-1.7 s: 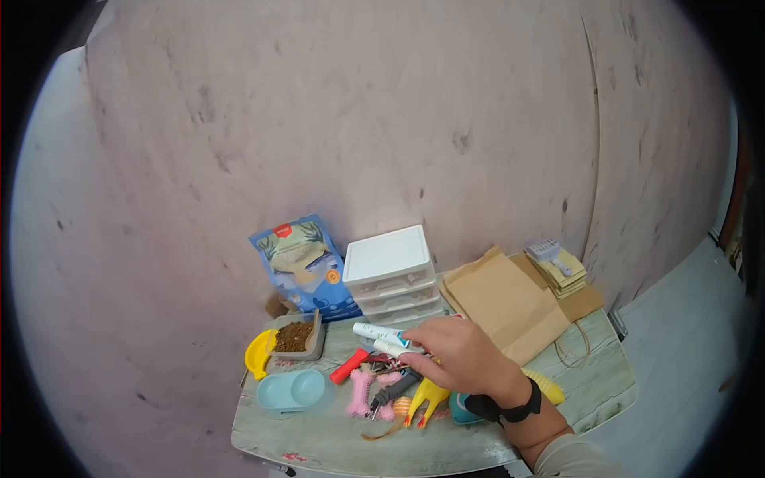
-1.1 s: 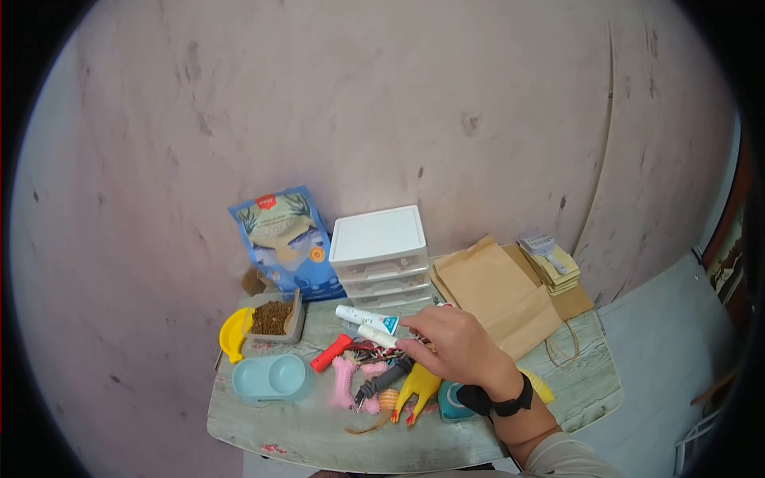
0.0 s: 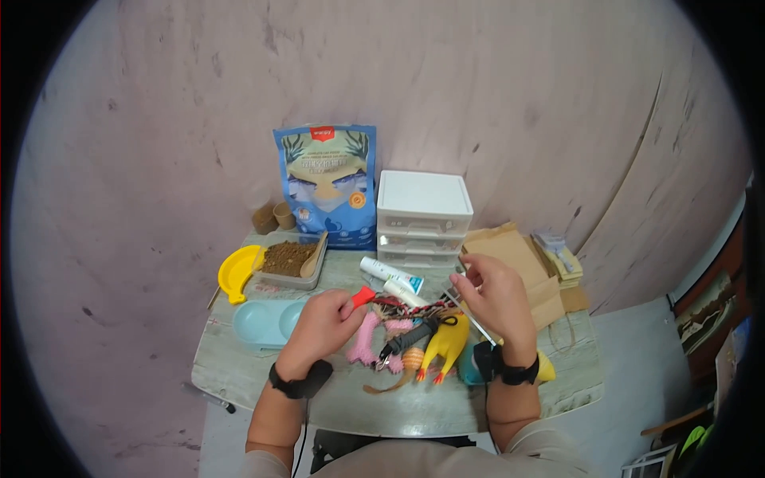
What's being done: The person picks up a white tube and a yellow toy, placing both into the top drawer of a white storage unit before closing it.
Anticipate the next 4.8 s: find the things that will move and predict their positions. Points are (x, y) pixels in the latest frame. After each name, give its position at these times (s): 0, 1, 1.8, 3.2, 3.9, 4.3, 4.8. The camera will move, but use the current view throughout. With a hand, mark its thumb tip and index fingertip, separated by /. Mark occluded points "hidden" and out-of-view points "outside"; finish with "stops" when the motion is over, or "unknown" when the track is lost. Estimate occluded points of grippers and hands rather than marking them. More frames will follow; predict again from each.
left hand: (363, 312)/(341, 318) (416, 280)/(400, 284) (414, 279)/(403, 282) (305, 269)/(298, 272) (238, 297)/(231, 306) (237, 297)/(229, 299) (232, 287)/(230, 288)
right hand: (455, 278)/(465, 267) (443, 276)/(457, 282) (445, 275)/(457, 280) (438, 284)/(448, 280) (326, 247)/(317, 234) (328, 245)/(325, 238) (305, 245)/(309, 243)

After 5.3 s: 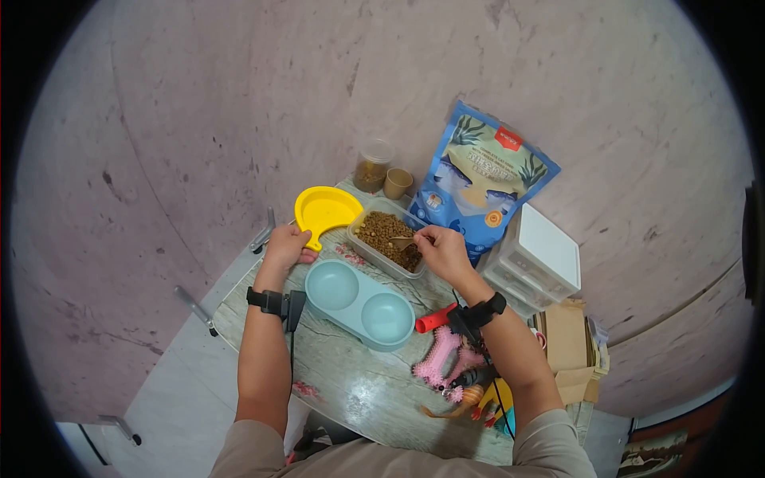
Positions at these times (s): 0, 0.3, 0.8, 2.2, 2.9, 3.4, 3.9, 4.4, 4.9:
yellow banana-shaped bowl: (323, 210) (309, 203) (306, 194) (370, 218) (355, 213) (353, 213) (353, 214) (367, 222) (367, 219)
wooden spoon: (403, 241) (404, 250) (412, 240) (416, 220) (434, 212) (413, 252) (417, 243) (401, 213) (433, 208)
left hand: (308, 231)/(311, 237) (298, 224)/(303, 230) (294, 219)/(301, 224) (350, 248)/(356, 253) (339, 244)/(346, 249) (336, 243)/(343, 248) (336, 243)/(343, 248) (349, 250)/(356, 255) (347, 249)/(356, 253)
right hand: (418, 237)/(418, 237) (421, 239)/(418, 245) (439, 234)/(433, 239) (451, 217)/(445, 222) (455, 215)/(451, 214) (422, 247)/(421, 247) (445, 237)/(444, 242) (428, 213)/(422, 214) (458, 211)/(454, 208)

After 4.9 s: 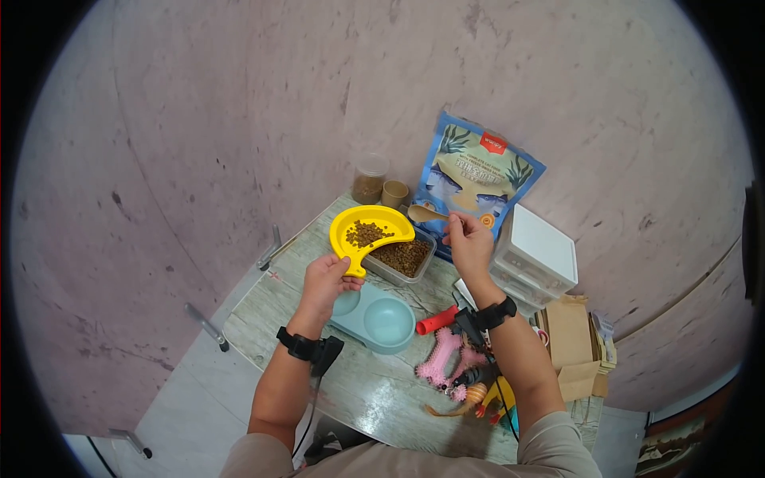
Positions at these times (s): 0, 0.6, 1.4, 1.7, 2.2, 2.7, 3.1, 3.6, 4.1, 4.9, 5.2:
yellow banana-shaped bowl: (365, 229) (366, 232) (339, 217) (342, 217) (346, 220) (367, 229) (367, 229) (348, 219) (322, 217) (331, 230) (331, 230)
wooden spoon: (426, 215) (385, 238) (407, 238) (401, 258) (412, 247) (405, 215) (382, 231) (412, 219) (427, 244) stops
left hand: (347, 257)/(355, 261) (349, 258)/(358, 263) (333, 251)/(339, 252) (335, 251)/(340, 253) (337, 251)/(344, 254) (351, 258)/(357, 261) (352, 258)/(359, 261) (334, 251)/(342, 254) (311, 232)/(318, 237) (312, 315)/(296, 320) (340, 350)/(345, 355)
right hand: (450, 216)/(446, 214) (415, 235)/(410, 231) (431, 237)/(431, 234) (417, 253)/(415, 250) (440, 244)/(436, 247) (426, 226)/(423, 218) (405, 243)/(401, 234) (437, 230)/(435, 224) (453, 248)/(450, 243) (453, 256)/(449, 252) unknown

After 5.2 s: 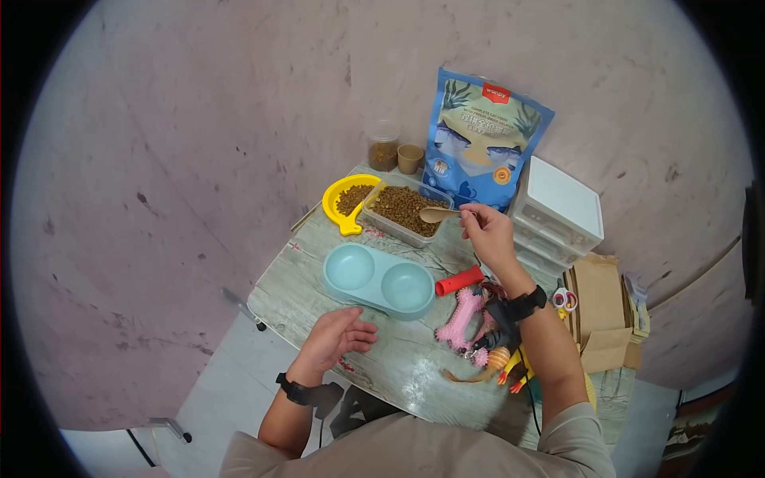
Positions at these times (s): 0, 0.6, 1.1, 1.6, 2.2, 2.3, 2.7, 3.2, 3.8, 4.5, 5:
wooden spoon: (436, 207) (430, 198) (423, 222) (427, 220) (381, 231) (372, 242) (388, 209) (415, 219) (420, 216) (363, 240) (415, 219)
left hand: (355, 312)/(362, 318) (354, 288)/(363, 295) stops

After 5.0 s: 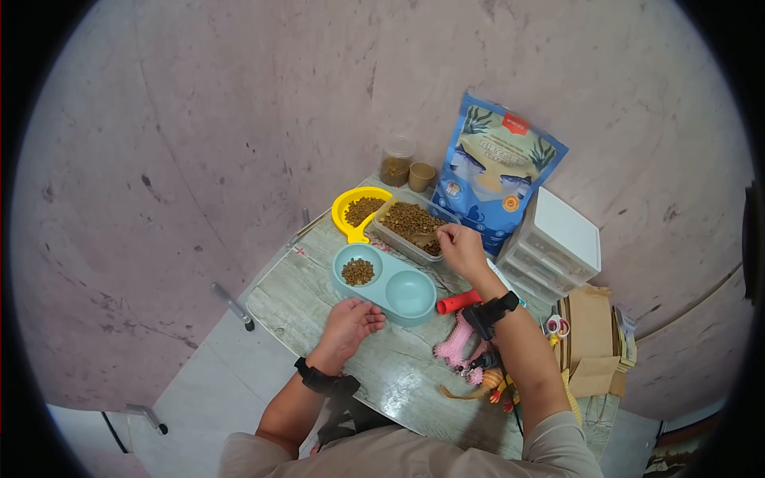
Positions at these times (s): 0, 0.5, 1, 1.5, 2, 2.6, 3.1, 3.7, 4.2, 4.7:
wooden spoon: (424, 238) (429, 234) (373, 256) (426, 234) (431, 240) (423, 271) (432, 232) (432, 245) (432, 250) (435, 232)
right hand: (441, 232)/(440, 230) (457, 229)/(453, 233) (400, 249)/(396, 245) (443, 228)/(442, 227) (448, 233)/(445, 237) (455, 259)/(450, 262) (454, 233)/(450, 229) (448, 236)/(444, 241) (464, 241)/(459, 244) (457, 233)/(455, 230)

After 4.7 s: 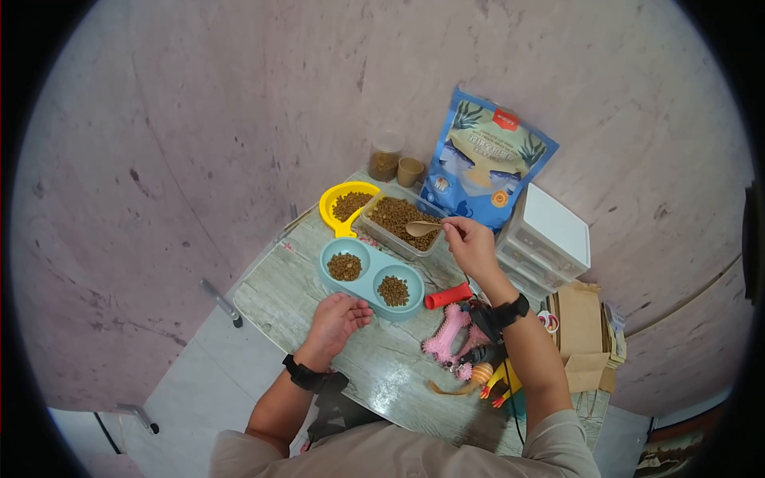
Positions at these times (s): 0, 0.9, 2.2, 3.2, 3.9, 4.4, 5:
wooden spoon: (423, 227) (416, 252) (420, 232) stops
left hand: (353, 297)/(359, 300) (352, 299)/(358, 301) (425, 314)/(439, 307) (510, 310)/(496, 305) (504, 299)/(491, 287) (490, 283)/(490, 263) (480, 288)/(479, 272)
right hand: (445, 228)/(443, 225) (450, 240)/(444, 243) (549, 327)/(547, 316) (536, 353)/(544, 337) (555, 269)/(547, 258) (554, 289)/(549, 275) (565, 317)/(561, 308)

